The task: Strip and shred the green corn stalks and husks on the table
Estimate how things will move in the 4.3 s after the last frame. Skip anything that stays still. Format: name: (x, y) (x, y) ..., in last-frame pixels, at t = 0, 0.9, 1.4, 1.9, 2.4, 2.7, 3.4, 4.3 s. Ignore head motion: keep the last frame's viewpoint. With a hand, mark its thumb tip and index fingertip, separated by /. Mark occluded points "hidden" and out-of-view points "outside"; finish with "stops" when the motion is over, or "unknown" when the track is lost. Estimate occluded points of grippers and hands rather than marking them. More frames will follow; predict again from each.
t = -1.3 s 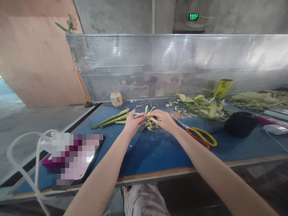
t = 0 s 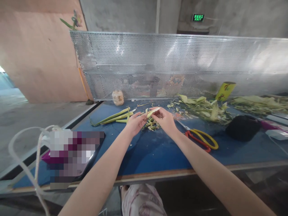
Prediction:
small pale corn stalk piece with split husk: (150, 113) (151, 114) (148, 112) (149, 114) (148, 119) (149, 115) (153, 113) (149, 113)
left hand: (147, 115)/(142, 111) (150, 116)/(145, 109) (148, 115)/(140, 108) (151, 117)/(143, 108) (147, 118)/(147, 115) (151, 119)/(146, 110) (153, 119)/(148, 107) (151, 115)/(143, 106)

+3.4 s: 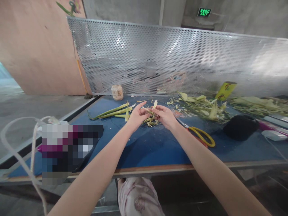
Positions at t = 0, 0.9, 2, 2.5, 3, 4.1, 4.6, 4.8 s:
left hand: (152, 115)/(147, 102) (150, 111)/(143, 102) (152, 111)/(149, 100) (150, 109)/(148, 101) (148, 109)/(147, 102) (149, 110)/(145, 98) (151, 111)/(145, 98) (151, 111)/(144, 97)
right hand: (152, 110)/(154, 108) (153, 110)/(152, 113) (155, 110)/(150, 111) (155, 110)/(148, 108) (154, 112)/(147, 109) (155, 109)/(151, 110) (155, 109)/(153, 109) (154, 109)/(154, 105)

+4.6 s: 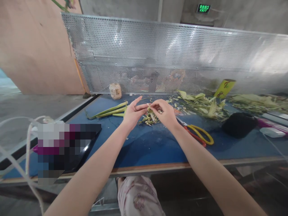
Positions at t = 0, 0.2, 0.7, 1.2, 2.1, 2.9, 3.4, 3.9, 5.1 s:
small pale corn stalk piece with split husk: (149, 107) (149, 106) (153, 107) (155, 106) (152, 108) (152, 107) (152, 109) (149, 107) (142, 104)
left hand: (149, 110)/(143, 96) (149, 109)/(141, 95) (149, 111)/(140, 96) (151, 114)/(143, 98) (147, 109)/(139, 100) (149, 111)/(140, 99) (151, 117)/(147, 106) (151, 112)/(135, 95) (143, 106)/(123, 95)
right hand: (153, 108)/(151, 108) (151, 107)/(152, 104) (146, 111)/(148, 106) (150, 107)/(152, 107) (148, 110)/(150, 110) (151, 107)/(153, 107) (150, 108)/(152, 110) (149, 107)/(146, 104) (149, 112)/(150, 114)

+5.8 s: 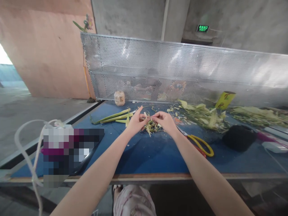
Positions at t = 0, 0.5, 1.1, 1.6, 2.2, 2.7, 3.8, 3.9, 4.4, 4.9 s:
small pale corn stalk piece with split husk: (149, 118) (150, 115) (155, 115) (154, 117) (154, 118) (154, 117) (150, 120) (149, 120) (147, 122) (152, 120)
left hand: (151, 119)/(142, 106) (148, 117)/(138, 105) (151, 118)/(140, 105) (149, 121)/(139, 102) (152, 125)/(143, 111) (150, 118)/(144, 105) (151, 118)/(143, 107) (150, 116)/(142, 107) (146, 114)/(138, 106) (148, 112)/(144, 111)
right hand: (152, 118)/(153, 119) (160, 111)/(161, 113) (151, 119)/(151, 111) (150, 119)/(151, 118) (151, 118)/(154, 120) (150, 120)/(150, 122) (147, 121)/(146, 128) (147, 122)/(145, 127) (144, 124)/(140, 130) (153, 113)/(149, 126)

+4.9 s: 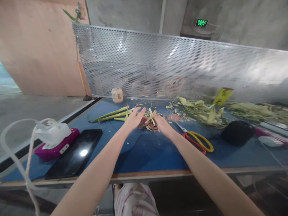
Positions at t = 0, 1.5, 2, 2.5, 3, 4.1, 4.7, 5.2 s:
left hand: (147, 109)/(142, 108) (148, 112)/(140, 101) (153, 123)/(147, 107) (151, 120)/(146, 108) (153, 122)/(146, 102) (156, 118)/(151, 100) (148, 119)/(142, 101) (147, 118)/(143, 102)
right hand: (153, 110)/(148, 124) (152, 115)/(153, 114) (150, 118)/(150, 118) (152, 114)/(152, 111) (150, 119)/(149, 115) (159, 115)/(157, 107) (152, 120)/(149, 117) (151, 120)/(153, 122)

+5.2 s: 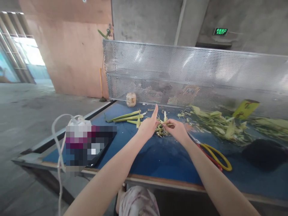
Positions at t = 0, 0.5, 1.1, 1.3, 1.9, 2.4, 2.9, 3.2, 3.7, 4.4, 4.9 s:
left hand: (159, 123)/(156, 107) (157, 119)/(155, 105) (163, 125)/(157, 108) (162, 126)/(158, 109) (167, 131)/(159, 117) (166, 128)/(159, 109) (167, 125)/(159, 113) (167, 128)/(162, 115) (169, 129)/(164, 117) (168, 130)/(166, 119) (170, 130)/(168, 118)
right hand: (163, 125)/(164, 128) (164, 123)/(164, 126) (167, 121)/(166, 120) (164, 123)/(165, 124) (164, 122)/(165, 124) (164, 123)/(162, 124) (168, 120)/(166, 121) (168, 121)/(166, 120) (167, 120)/(166, 121) (166, 123)/(165, 123) (167, 120)/(165, 121)

